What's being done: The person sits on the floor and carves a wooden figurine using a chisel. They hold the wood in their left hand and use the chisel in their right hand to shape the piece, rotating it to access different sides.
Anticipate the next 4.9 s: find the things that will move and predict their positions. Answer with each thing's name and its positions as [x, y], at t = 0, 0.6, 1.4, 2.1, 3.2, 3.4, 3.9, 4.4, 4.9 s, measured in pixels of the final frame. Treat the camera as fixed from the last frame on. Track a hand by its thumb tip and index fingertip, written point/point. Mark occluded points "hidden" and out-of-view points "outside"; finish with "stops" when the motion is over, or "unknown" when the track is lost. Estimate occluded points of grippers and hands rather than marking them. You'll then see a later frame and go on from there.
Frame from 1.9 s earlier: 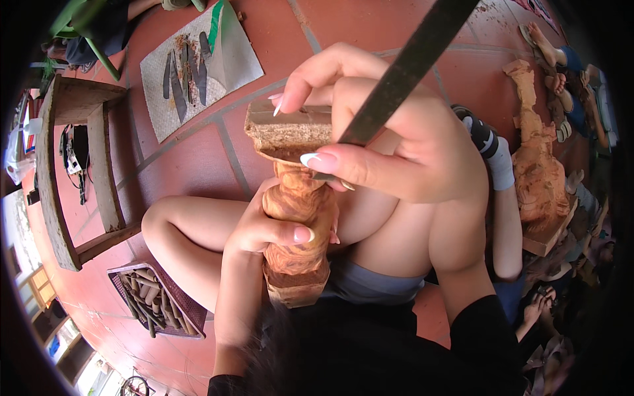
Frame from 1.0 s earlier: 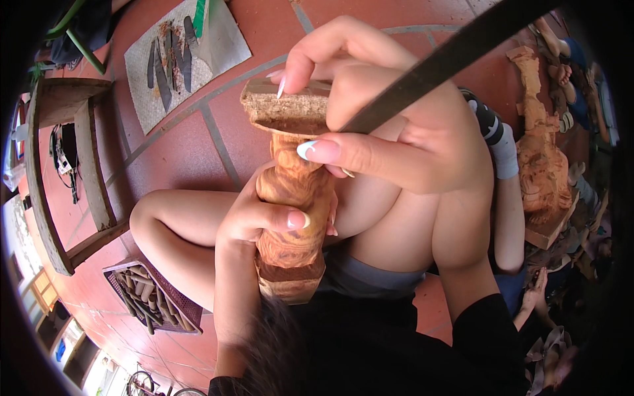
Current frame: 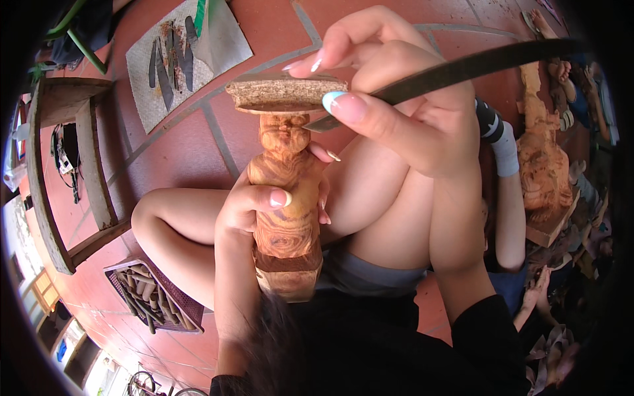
carved wooden figurine: [286, 183] [278, 186] [277, 197] [281, 193] [283, 192] stops
flat metal chisel: [436, 77] [387, 198] [350, 216] [391, 136] [391, 125] [383, 121] [384, 107] [400, 100] [392, 107]
left hand: [279, 200]/[328, 151] [262, 173]/[309, 141] [247, 171]/[306, 150] [255, 150]/[314, 146] [254, 150]/[314, 149] [256, 149]/[314, 147] [263, 153]/[315, 148] [267, 161]/[315, 151] [267, 162]/[314, 156]
right hand: [345, 110]/[356, 106] [332, 171]/[350, 164] [303, 167]/[304, 166] [328, 133]/[324, 115] [300, 136]/[325, 140] [299, 129]/[323, 132] [305, 121]/[328, 130] [309, 119]/[332, 126] [302, 133]/[317, 136]

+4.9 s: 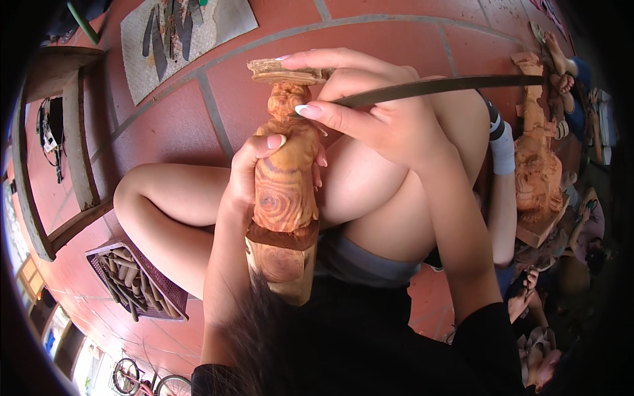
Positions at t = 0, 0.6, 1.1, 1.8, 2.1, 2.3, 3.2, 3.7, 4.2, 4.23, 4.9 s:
carved wooden figurine: [286, 176] [295, 176] [308, 180] [316, 181] [306, 181] [297, 178] [287, 178] [285, 179] [290, 184] stops
flat metal chisel: [416, 89] [429, 72] [436, 79] [437, 91] [435, 78] [426, 92] [426, 103] [422, 109] [434, 69] [430, 67] [424, 71]
left hand: [271, 136]/[319, 134] [292, 136]/[322, 132] [322, 136]/[327, 133] [333, 132]/[327, 130] [322, 137]/[330, 132] [308, 137]/[326, 134] [281, 135]/[319, 128] [284, 139]/[321, 130] [289, 147]/[323, 138] stops
right hand: [317, 105]/[332, 111] [332, 99]/[332, 95] [339, 107]/[338, 95] [339, 109]/[343, 97] [346, 105]/[342, 95] [337, 113]/[336, 106] [332, 122]/[334, 115] [330, 121]/[332, 117] [345, 95]/[337, 88] [348, 92]/[338, 85] [346, 99]/[338, 95]

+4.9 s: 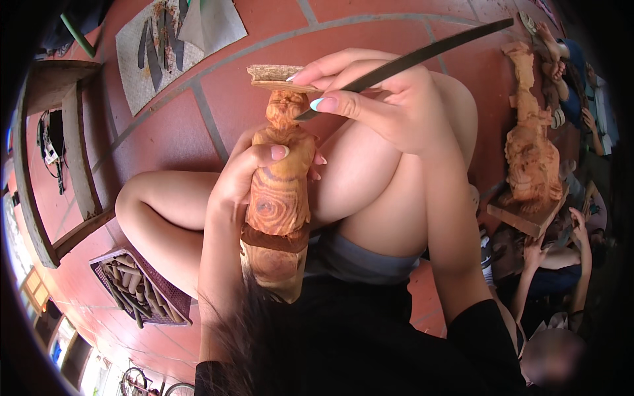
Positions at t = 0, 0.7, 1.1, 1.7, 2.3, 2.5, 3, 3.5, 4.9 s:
carved wooden figurine: [280, 184] [278, 178] [232, 190] [194, 208] [161, 296] [162, 303] [167, 301] [171, 295] [286, 188]
flat metal chisel: [401, 64] [444, 81] [467, 48] [322, 202] [204, 354] [206, 368] [211, 368] [215, 364] [349, 102]
left hand: [278, 151]/[311, 136] [271, 138]/[298, 133] [137, 161]/[247, 141] [110, 196]/[197, 134] [116, 328]/[124, 243] [123, 337]/[125, 253] [127, 338]/[124, 259] [127, 330]/[127, 253] [231, 131]/[290, 126]
right hand: [327, 98]/[319, 94] [375, 87]/[356, 88] [465, 39]/[409, 59] [288, 260]/[278, 193] [187, 343]/[164, 327] [188, 349]/[160, 341] [195, 350]/[163, 342] [193, 349]/[164, 338] [283, 112]/[286, 109]

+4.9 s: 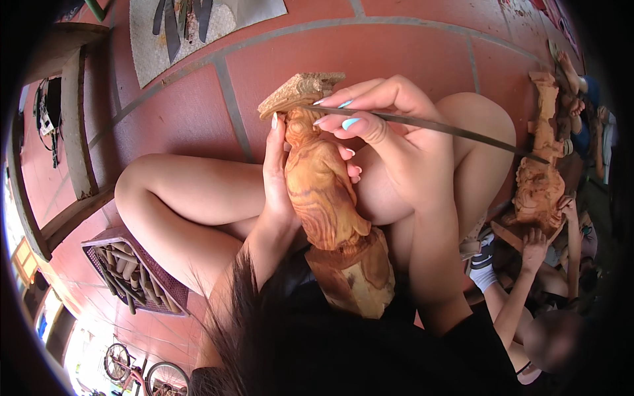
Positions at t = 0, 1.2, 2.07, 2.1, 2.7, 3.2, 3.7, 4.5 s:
carved wooden figurine: [321, 193] [334, 205] [331, 204] [331, 204] [333, 202] [335, 201] stops
flat metal chisel: [426, 124] [378, 75] [398, 73] [399, 72] [432, 68] [389, 66] [358, 76] [358, 72]
left hand: [263, 121]/[334, 125] [335, 176]/[332, 134] [331, 169]/[318, 139] [331, 169]/[318, 139] [335, 170]/[325, 138] [336, 167]/[324, 136] [345, 166]/[318, 140] [347, 167]/[321, 141]
right hand: [351, 117]/[351, 113] [325, 126]/[318, 102] [319, 129]/[339, 130] [318, 127]/[339, 128] [320, 116]/[343, 117] [322, 112]/[341, 108] [317, 127]/[316, 105] [324, 118]/[330, 118]

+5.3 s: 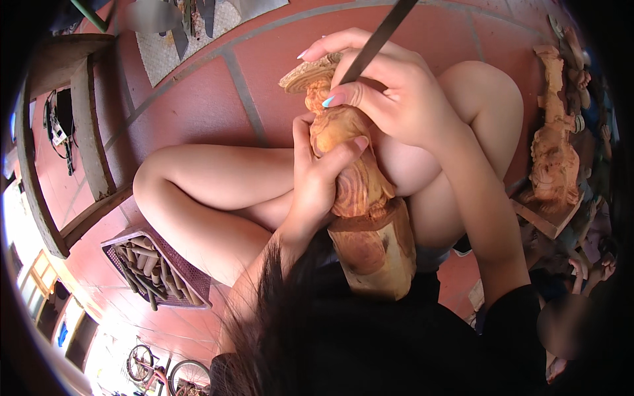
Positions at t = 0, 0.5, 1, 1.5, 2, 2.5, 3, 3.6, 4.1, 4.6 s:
carved wooden figurine: [355, 176] [334, 174] [335, 175] [336, 175] [336, 177] [336, 181] [320, 172] [322, 191] [331, 177] [333, 168]
flat metal chisel: [374, 45] [390, 40] [364, 44] [379, 32] [382, 32] [381, 36] [413, 9] [395, 23] [480, 148] [465, 142]
left hand: [358, 142]/[335, 117] [327, 151]/[340, 116] [328, 140]/[342, 122] [339, 141]/[344, 115] [338, 147]/[344, 119] [339, 151]/[343, 119] [296, 97]/[337, 112] [304, 90]/[333, 103] [294, 96]/[330, 105] [297, 91]/[331, 103]
right hand: [335, 85]/[345, 88] [347, 67]/[351, 66] [326, 103]/[355, 94] [337, 65]/[337, 65] [344, 56]/[346, 56] [344, 57]/[346, 57] [368, 24]/[362, 23] [354, 33]/[357, 46] [404, 100]/[404, 106] [397, 90]/[393, 90]

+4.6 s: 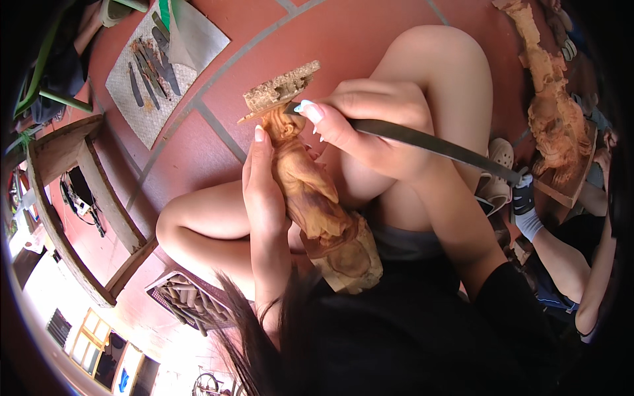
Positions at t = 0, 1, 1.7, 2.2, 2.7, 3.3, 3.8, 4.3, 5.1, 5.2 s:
carved wooden figurine: [308, 188] [277, 188] [267, 199] [268, 201] [275, 202] [267, 169] [273, 163] [286, 173] [294, 185] [296, 181]
flat metal chisel: [411, 137] [378, 101] [308, 184] [305, 202] [311, 201] [316, 107] [442, 275] [526, 174] [370, 49] [357, 65]
left hand: [252, 134]/[293, 127] [198, 139]/[241, 98] [249, 168]/[243, 128] [250, 169]/[243, 133] [251, 166]/[244, 132] [216, 132]/[248, 118] [224, 130]/[253, 119] [223, 138]/[257, 124] [247, 133]/[260, 120] [251, 132]/[262, 118]
right hand: [320, 112]/[320, 112] [308, 97]/[288, 89] [265, 156]/[242, 145] [264, 175]/[240, 164] [270, 170]/[244, 163] [273, 104]/[257, 91] [443, 273]/[415, 230] [536, 146]/[516, 101] [310, 49]/[287, 45] [295, 76]/[279, 78]

